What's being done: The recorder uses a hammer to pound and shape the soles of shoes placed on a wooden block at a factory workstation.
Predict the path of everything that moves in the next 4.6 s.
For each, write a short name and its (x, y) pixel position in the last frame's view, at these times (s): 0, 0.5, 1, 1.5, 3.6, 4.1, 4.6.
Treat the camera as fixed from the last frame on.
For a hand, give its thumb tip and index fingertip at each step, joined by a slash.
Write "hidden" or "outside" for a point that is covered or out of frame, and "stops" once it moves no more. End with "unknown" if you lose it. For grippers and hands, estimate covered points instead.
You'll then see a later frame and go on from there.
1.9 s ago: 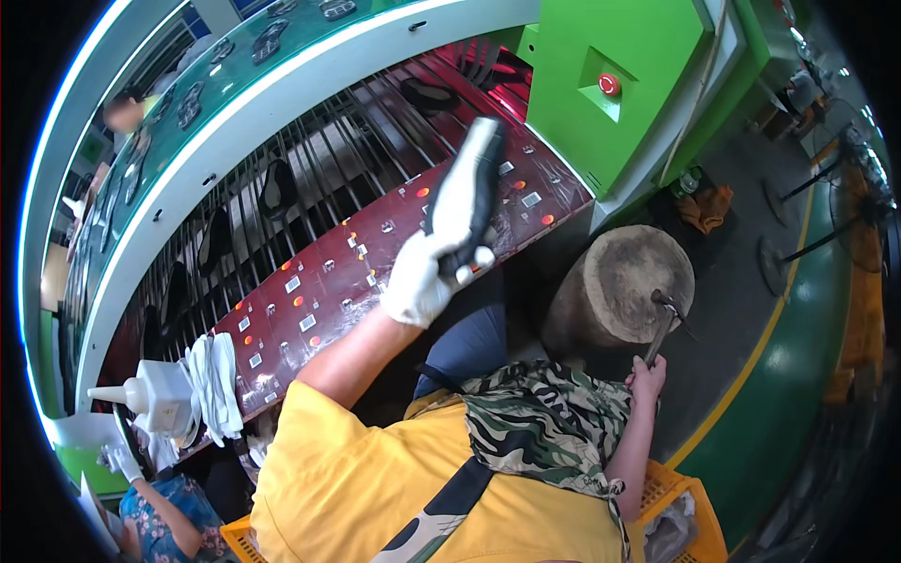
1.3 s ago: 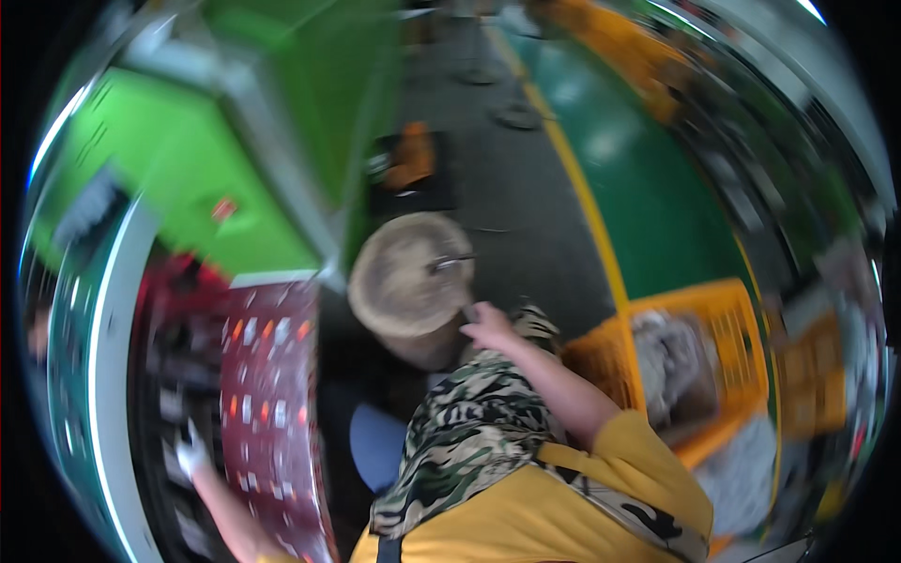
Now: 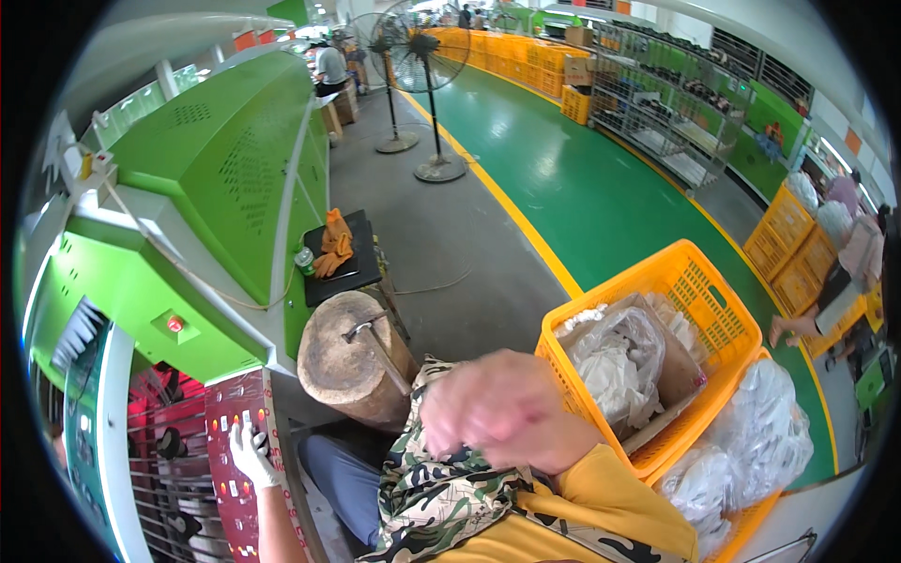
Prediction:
right hand: (491, 462)/(480, 444) outside (386, 534)/(358, 527) (454, 397)/(452, 393) (477, 383)/(478, 382) stops

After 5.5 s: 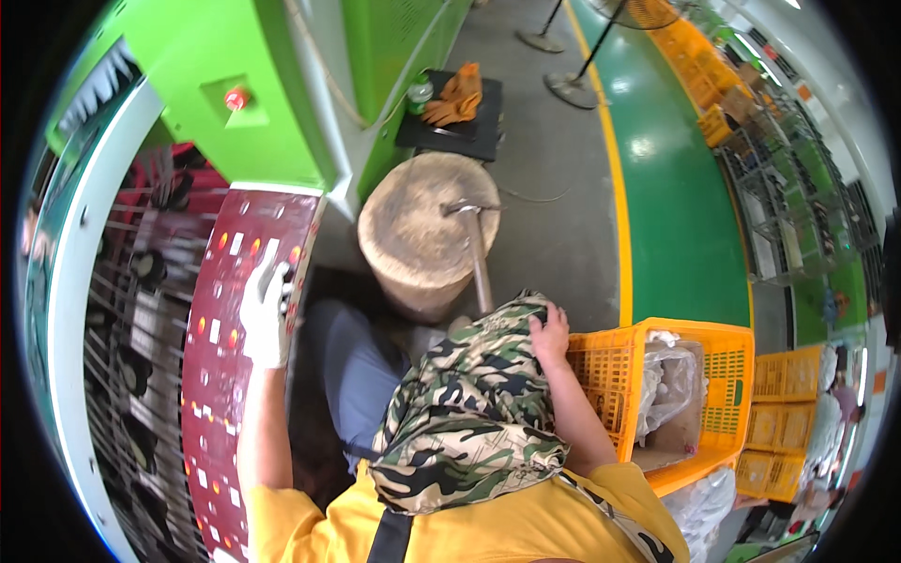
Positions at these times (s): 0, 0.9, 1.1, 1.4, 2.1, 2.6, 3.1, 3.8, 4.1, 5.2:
hammer with wooden handle: (476, 246) (476, 246) (476, 246) (479, 243) (509, 279) (569, 129) (492, 132) (475, 132) (523, 166) (508, 195)
black shoe with white sole: (148, 267) (148, 267) (149, 284) (156, 287) (431, 230) (451, 201) (433, 193) (438, 181) (423, 198) (432, 334)
left hand: (278, 274)/(273, 260) (157, 259)/(177, 251) (147, 270)/(144, 266) (161, 300)/(165, 291) (368, 205)/(368, 177) (433, 169)/(422, 137) (441, 172)/(427, 136) (455, 182)/(434, 134) (431, 180)/(424, 160) (433, 311)/(445, 312)
right hand: (531, 317)/(550, 302) (540, 319)/(558, 303) (521, 302)/(533, 289) (474, 281)/(492, 258) (489, 308)/(494, 311) (550, 203)/(564, 183) (527, 195)/(539, 163) (522, 185)/(532, 159) (506, 227)/(527, 216) (521, 254)/(533, 254)

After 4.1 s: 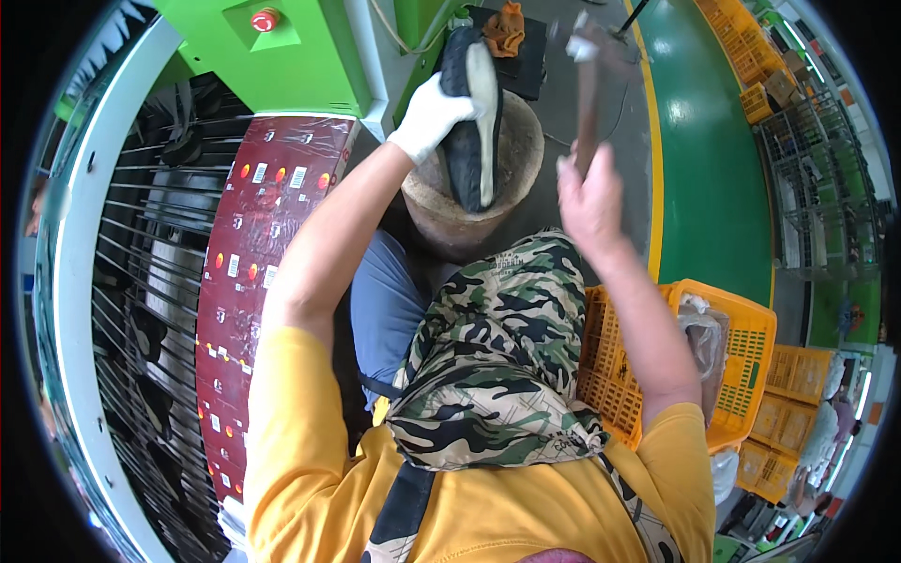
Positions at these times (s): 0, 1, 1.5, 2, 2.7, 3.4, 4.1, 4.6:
hammer with wooden handle: (587, 96) (568, 124) (564, 84) (625, 55) (577, 116) (595, 79) (579, 152) (515, 215)
black shoe with white sole: (473, 120) (470, 268) (468, 268) (467, 270) (470, 268) (461, 270) (409, 150) (411, 204)
left hand: (479, 104)/(470, 85) (470, 242)/(482, 245) (468, 241)/(482, 246) (470, 243)/(483, 250) (471, 243)/(484, 248) (461, 245)/(475, 247) (409, 158)/(394, 130) (391, 246)/(391, 199)
right hand: (558, 159)/(581, 151) (571, 190)/(583, 193) (573, 159)/(584, 156) (609, 104)/(618, 107) (567, 187)/(577, 188) (582, 166)/(599, 165) (557, 203)/(563, 212) (509, 253)/(525, 247)

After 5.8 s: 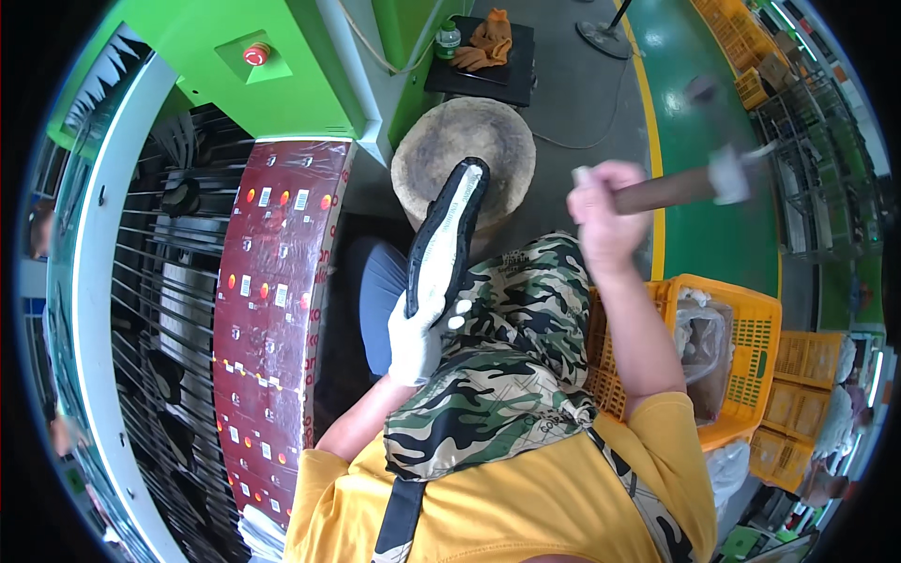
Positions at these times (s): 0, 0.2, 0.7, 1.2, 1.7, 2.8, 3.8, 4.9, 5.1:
hammer with wooden handle: (676, 189) (550, 141) (640, 194) (544, 198) (541, 171) (501, 194) (539, 186) (514, 187) (511, 190)
black shoe with white sole: (446, 239) (436, 236) (437, 237) (439, 233) (441, 233) (423, 229) (409, 231) (191, 296) (166, 310)
left hand: (436, 297)/(438, 281) (433, 295)/(434, 278) (432, 294)/(434, 279) (435, 293)/(437, 279) (437, 295)/(438, 282) (417, 283)/(419, 270) (397, 279)/(402, 264) (216, 328)/(216, 305) (178, 315)/(183, 308)
right hand: (562, 184)/(576, 183) (535, 202)/(546, 200) (543, 191)/(552, 209) (510, 228)/(520, 234) (520, 233)/(532, 227) (503, 250)/(513, 247) (497, 244)/(507, 247) (502, 238)/(509, 238) (498, 239)/(504, 239)

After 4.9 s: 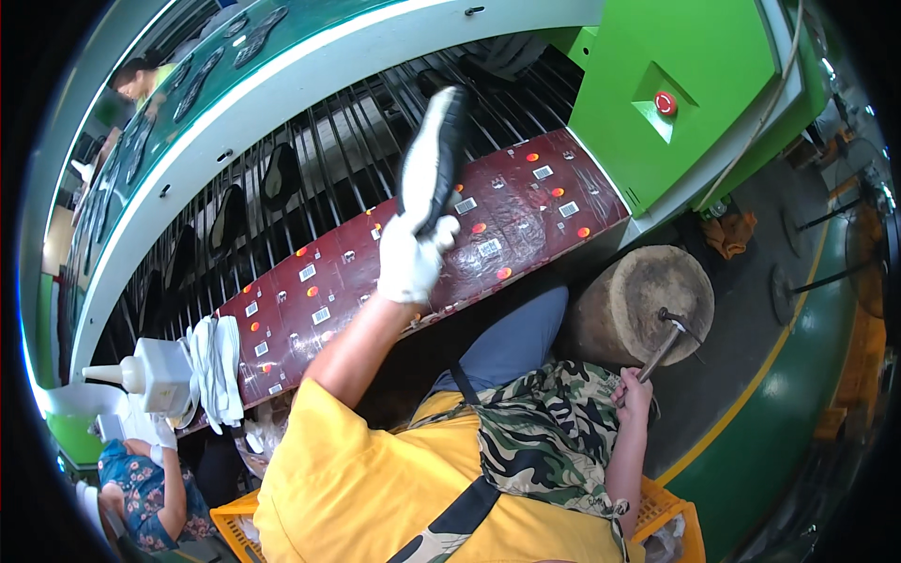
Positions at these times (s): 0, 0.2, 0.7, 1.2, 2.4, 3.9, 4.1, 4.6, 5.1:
hammer with wooden handle: (664, 346) (661, 346) (659, 354) (656, 347) (766, 322) (681, 352) (696, 337) (739, 333) (784, 338)
black shoe with white sole: (432, 159) (370, 132) (373, 140) stops
black shoe with white sole: (442, 85) (442, 85) (436, 104) (472, 143) (697, 286) (658, 306) (594, 362) (586, 369) (583, 367)
left hand: (420, 202)/(435, 187) (376, 149)/(382, 148) (449, 95)/(448, 97) (478, 189)/(485, 177) (721, 289)/(736, 276) (680, 308)/(684, 294) (621, 347)/(620, 349) (608, 351)/(607, 356) (604, 351)/(603, 356)
right hand: (624, 368)/(627, 372) (622, 366)/(624, 370) (616, 372)/(620, 374) (615, 363)/(617, 366) (729, 369)/(738, 368) (664, 382)/(670, 386) (672, 377)/(679, 380) (701, 384)/(708, 381) (732, 371)/(733, 374)

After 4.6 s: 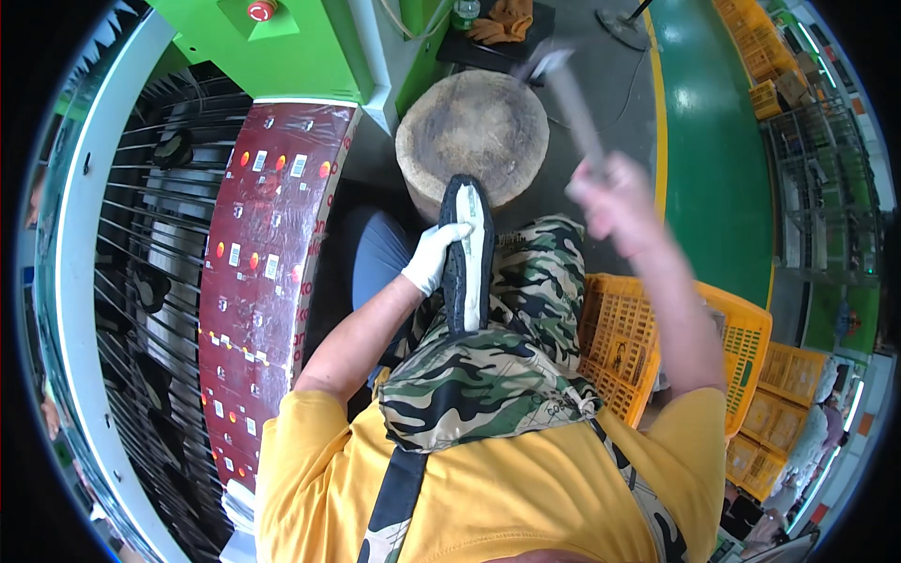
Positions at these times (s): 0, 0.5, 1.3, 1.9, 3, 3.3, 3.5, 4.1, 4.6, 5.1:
hammer with wooden handle: (573, 106) (636, 71) (535, 131) (638, 62) (512, 164) (522, 172) (530, 162) (580, 77) (605, 68) (647, 78)
black shoe with white sole: (467, 255) (464, 255) (468, 256) (468, 258) (422, 146) (438, 175) (442, 176) (450, 193) stops
left hand: (466, 227)/(475, 228) (463, 230)/(471, 230) (467, 227)/(479, 229) (468, 229)/(476, 231) (420, 167)/(408, 140) (372, 220)/(417, 177) (399, 205)/(428, 192) (439, 246)/(443, 226) (426, 242)/(432, 222) (422, 241)/(430, 224)
right hand: (573, 191)/(582, 180) (597, 153)/(604, 153) (550, 205)/(557, 197) (573, 142)/(582, 139) (529, 218)/(540, 210) (529, 226)/(539, 220) (541, 215)/(551, 212) (571, 152)/(582, 150) (571, 147)/(579, 146) (578, 141)/(586, 147)

